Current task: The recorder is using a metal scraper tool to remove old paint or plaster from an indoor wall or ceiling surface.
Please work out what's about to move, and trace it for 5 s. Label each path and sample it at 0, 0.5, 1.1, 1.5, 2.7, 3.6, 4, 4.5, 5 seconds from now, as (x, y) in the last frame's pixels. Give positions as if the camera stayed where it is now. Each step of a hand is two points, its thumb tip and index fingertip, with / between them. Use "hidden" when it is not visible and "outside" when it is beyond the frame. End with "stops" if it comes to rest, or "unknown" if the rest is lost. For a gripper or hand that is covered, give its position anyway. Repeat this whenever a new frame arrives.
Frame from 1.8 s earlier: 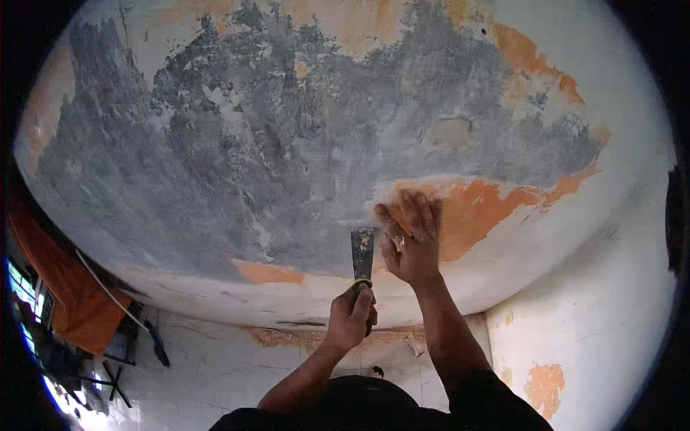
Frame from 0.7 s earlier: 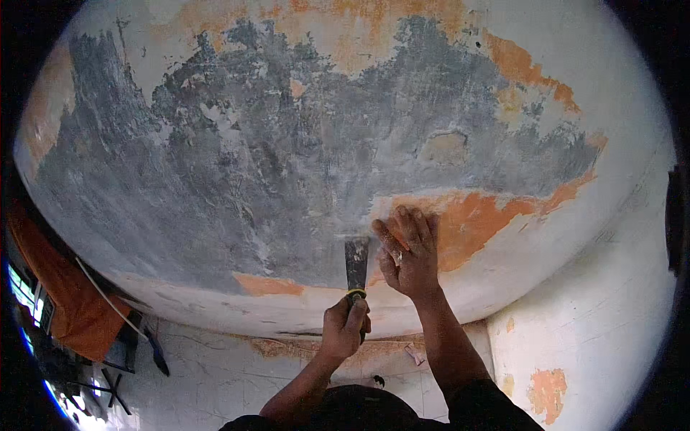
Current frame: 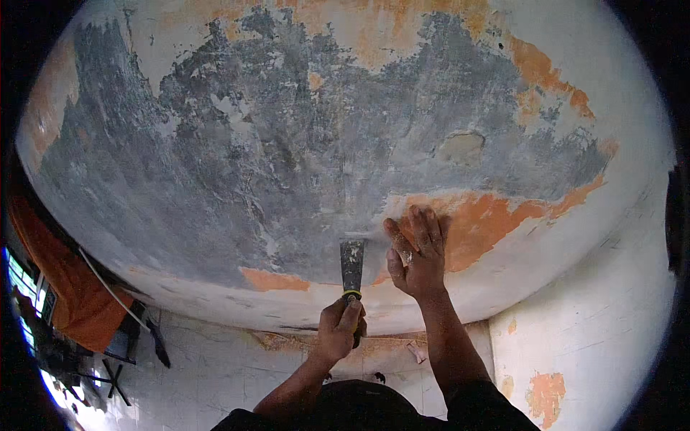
metal scraper with black and yellow handle: (351, 288) (338, 282) (357, 285) (361, 277) (378, 283) (377, 276) (379, 281) (380, 279) (377, 273)
left hand: (356, 299)/(359, 315) (343, 296)/(349, 310) (360, 294)/(364, 307) (365, 290)/(367, 303) (342, 251)/(337, 221) (329, 267)/(343, 224) (332, 268)/(336, 224) (335, 270)/(339, 224) (337, 270)/(337, 223)
right hand: (391, 250)/(385, 223) (394, 252)/(386, 225) (383, 253)/(380, 227) (383, 255)/(384, 228) (376, 288)/(367, 291) stops

